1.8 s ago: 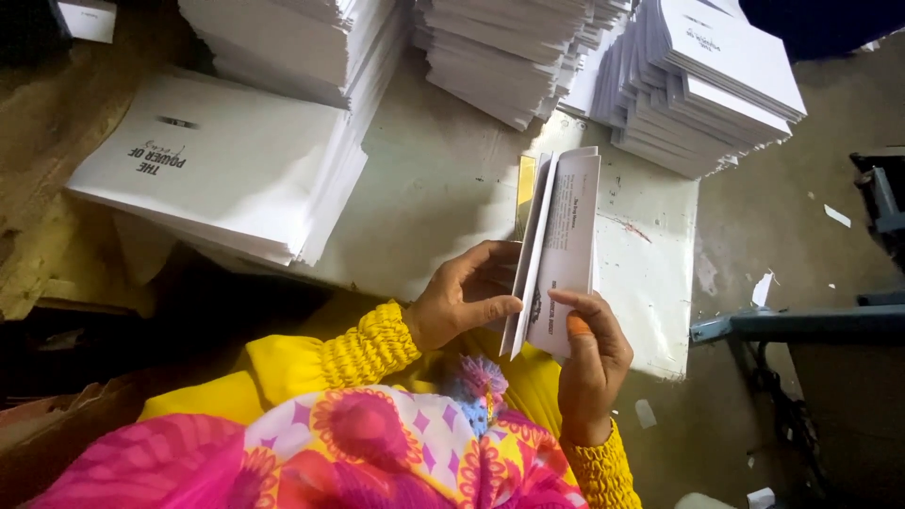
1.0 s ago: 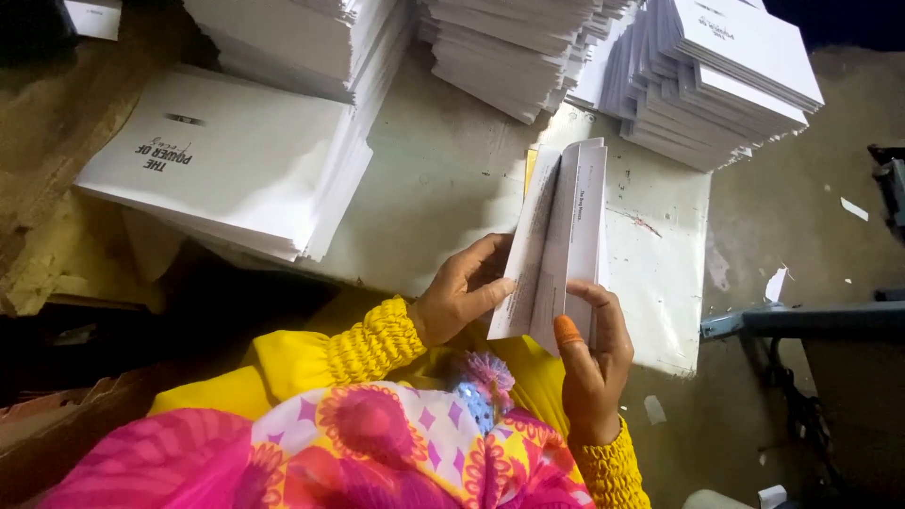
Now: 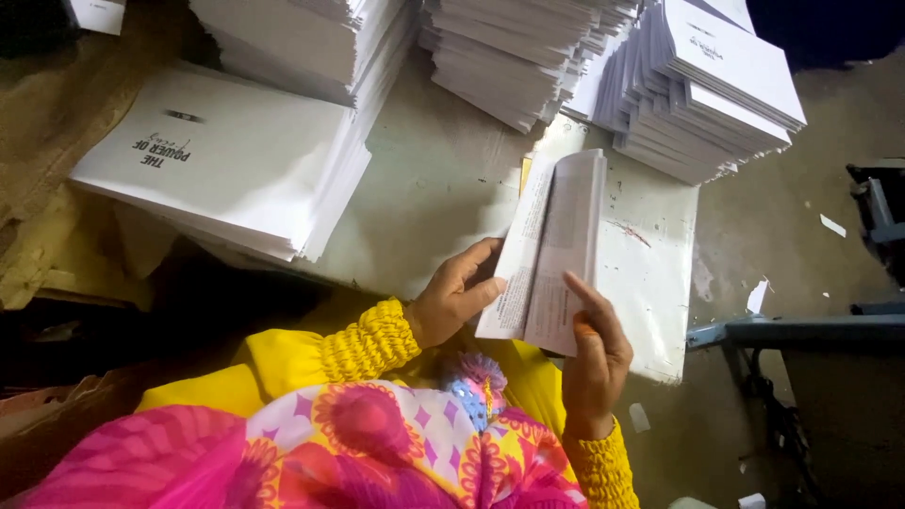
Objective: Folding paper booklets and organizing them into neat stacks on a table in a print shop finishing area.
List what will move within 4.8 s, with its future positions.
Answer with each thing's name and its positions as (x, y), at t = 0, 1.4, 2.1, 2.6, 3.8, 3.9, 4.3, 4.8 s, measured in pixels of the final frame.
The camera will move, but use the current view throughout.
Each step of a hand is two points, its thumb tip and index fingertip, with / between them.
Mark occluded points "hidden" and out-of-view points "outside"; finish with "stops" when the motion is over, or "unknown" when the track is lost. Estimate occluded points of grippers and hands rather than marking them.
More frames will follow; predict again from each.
white booklet with title page: (554, 252) (646, 265) stops
folded sheets with printed text: hidden (462, 244) (465, 226) (465, 226) (490, 223) stops
flat yellow folding stick: (525, 173) (530, 169) (548, 211) (547, 226) (557, 234) (552, 234) stops
left hand: (504, 281)/(523, 250) (444, 321)/(447, 292) (447, 300)/(463, 279) (470, 302)/(485, 273) (436, 300)/(467, 281) (436, 299)/(467, 280) (443, 300)/(469, 285) (444, 303)/(469, 286)
right hand: (586, 323)/(565, 291) (523, 185)/(551, 186) (551, 209)/(551, 223) (503, 261)/(544, 234) (514, 268)/(539, 251) (510, 270)/(541, 251) (504, 277)/(539, 256) (504, 279)/(536, 257)

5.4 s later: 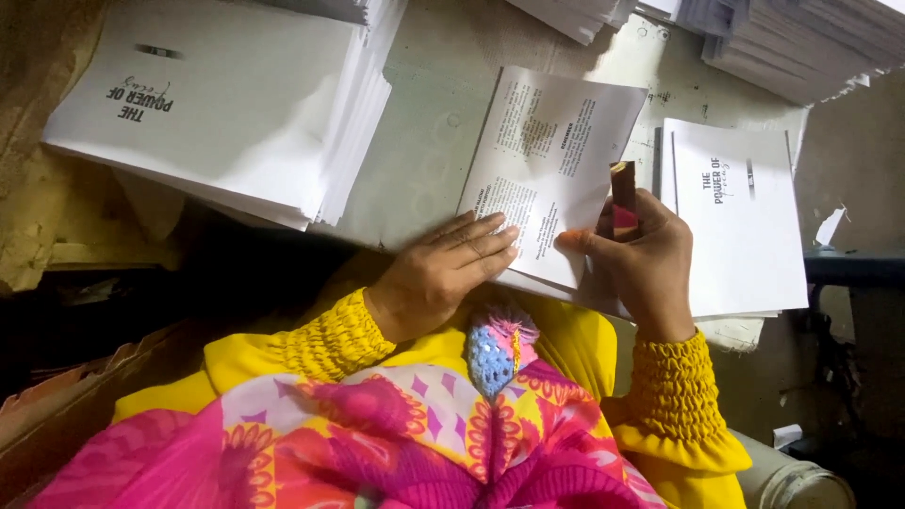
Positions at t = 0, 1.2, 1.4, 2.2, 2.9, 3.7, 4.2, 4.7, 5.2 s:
folded sheets with printed text: (552, 175) (529, 173) (529, 167) (507, 196) (516, 175) (535, 161) (524, 180) (531, 136) (534, 169)
flat yellow folding stick: (624, 198) hidden hidden hidden (429, 249) (462, 221) (507, 50) (501, 102) (495, 159)
left hand: (487, 269)/(516, 254) (503, 290)/(518, 267) (501, 295)/(507, 287) (506, 285)/(513, 268) (501, 300)/(513, 277) (508, 303)/(509, 290) (506, 298)/(527, 274) (503, 305)/(489, 299) (461, 163)/(476, 160)
right hand: (559, 238)/(592, 210) (539, 222)/(519, 216) (490, 230)/(467, 211) (494, 78)/(490, 83) (461, 260)/(450, 260) (467, 228)/(479, 212) (521, 67)/(533, 57) (501, 175)/(494, 172) (457, 253)/(453, 249)

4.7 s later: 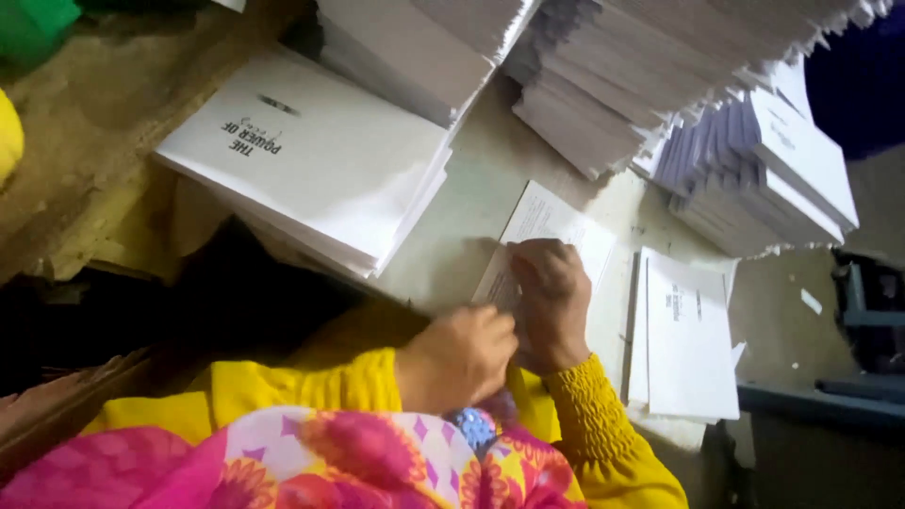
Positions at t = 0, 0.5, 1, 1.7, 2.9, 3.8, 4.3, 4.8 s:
white booklet with title page: (686, 334) (686, 334) (686, 334) (686, 334) (733, 357) (777, 385) (760, 370) (680, 363)
folded sheets with printed text: (554, 233) (553, 259) (558, 266) (524, 265) (618, 296) (622, 282) (587, 323) hidden
flat yellow folding stick: (535, 203) (528, 245) (519, 294) (532, 136) (495, 199) stops
left hand: (505, 370)/(493, 362) (490, 242)/(500, 241) (482, 326)/(485, 314) (473, 329)/(489, 318) (584, 328)/(551, 237) (588, 275)/(574, 264) (548, 330)/(568, 259) (630, 324)/(595, 335)
right hand: (521, 258)/(516, 255) (477, 316)/(474, 311) (535, 305)/(527, 295) (528, 153)/(537, 139) (652, 367)/(663, 358) (683, 386)/(716, 346) (672, 390)/(711, 351) (595, 373)/(642, 335)

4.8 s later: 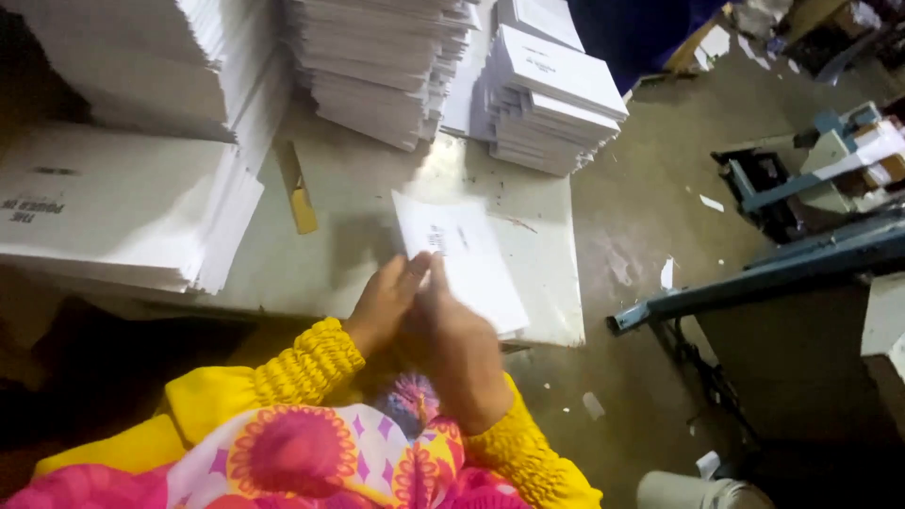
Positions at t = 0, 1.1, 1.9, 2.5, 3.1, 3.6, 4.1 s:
white booklet with title page: (464, 262) (483, 248) (470, 233) (142, 172) (108, 203) (74, 207) (74, 207)
white booklet with title page: hidden hidden hidden hidden hidden (303, 246) (436, 294)
left hand: (434, 250)/(434, 276) (446, 243)/(444, 227) (401, 252)/(413, 240) (148, 272)/(156, 247) (92, 280)/(117, 286) (284, 282)/(295, 257) (427, 369)/(441, 294)
right hand: (418, 301)/(428, 251) (472, 262)/(503, 231) (457, 288)/(486, 254) (302, 235)/(308, 233) (236, 213)/(251, 219) (378, 287)/(408, 244) (429, 353)/(433, 312)

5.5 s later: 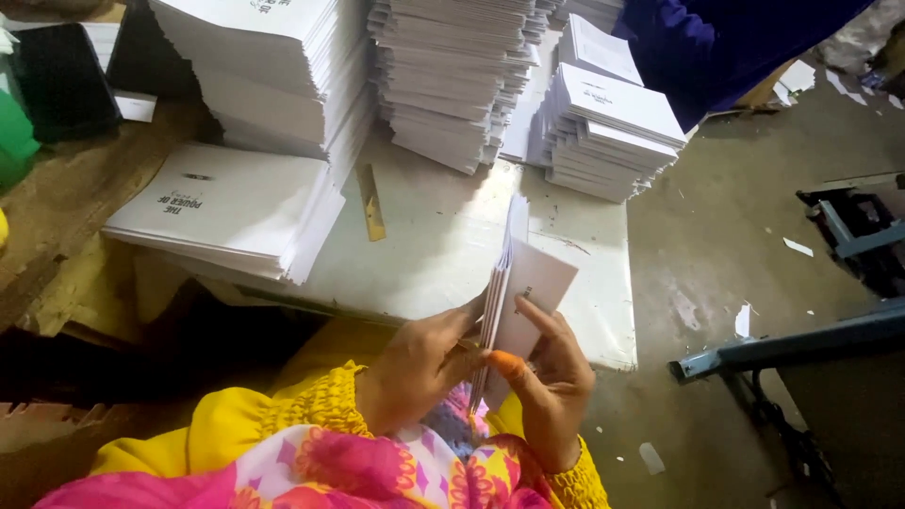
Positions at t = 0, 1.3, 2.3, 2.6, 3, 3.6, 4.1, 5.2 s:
white booklet with title page: (512, 304) (537, 297) (538, 302) (537, 295) (536, 296) (547, 295) (538, 297) (534, 289)
left hand: (494, 356)/(506, 290) (461, 322)/(464, 317) (503, 327)/(520, 297) (460, 313)/(467, 292) (464, 320)/(471, 298) (520, 360)/(526, 285) (481, 311)/(499, 297) (456, 308)/(467, 286)
right hand: (498, 353)/(524, 301) (644, 332)/(630, 303) (574, 334)/(579, 304) (646, 331)/(660, 304) (647, 334)/(633, 304) (522, 344)/(549, 305) (589, 329)/(608, 305) (618, 324)/(637, 311)

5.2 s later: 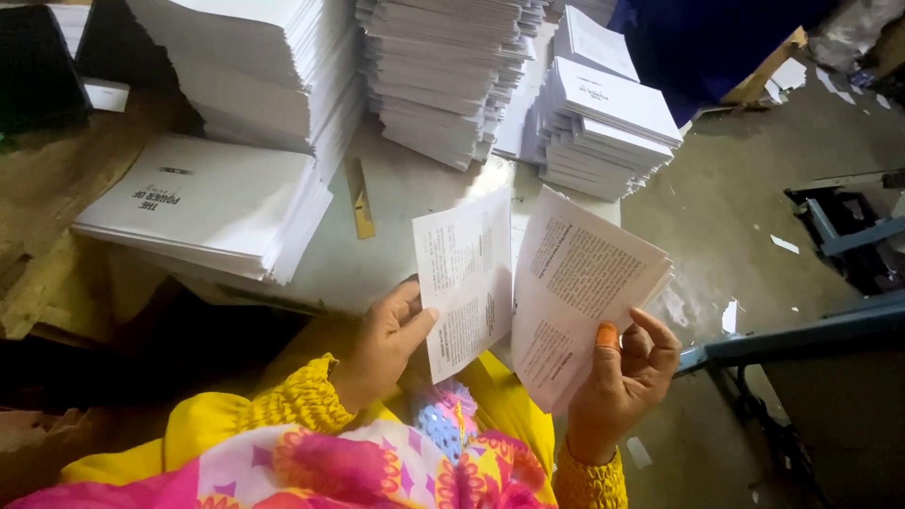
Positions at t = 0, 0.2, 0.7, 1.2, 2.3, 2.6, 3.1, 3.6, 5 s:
white booklet with title page: (526, 293) (527, 296) (486, 309) (497, 268) (222, 183) (227, 203) (223, 206) (232, 194) (212, 202)
left hand: (445, 312)/(457, 288) (449, 317)/(462, 291) (439, 292)/(447, 282) (455, 260)/(455, 247) (217, 266)/(246, 274) (199, 293)/(213, 330) (198, 283)/(208, 289) (211, 249)/(232, 270) (480, 183)/(482, 199)
right hand: (612, 330)/(631, 317) (605, 327)/(635, 310) (518, 317)/(591, 285) (504, 275)/(524, 251) (298, 180)/(313, 179) (291, 197)/(308, 206) (275, 195)/(304, 192) (283, 184)/(318, 174) (588, 35)/(599, 20)

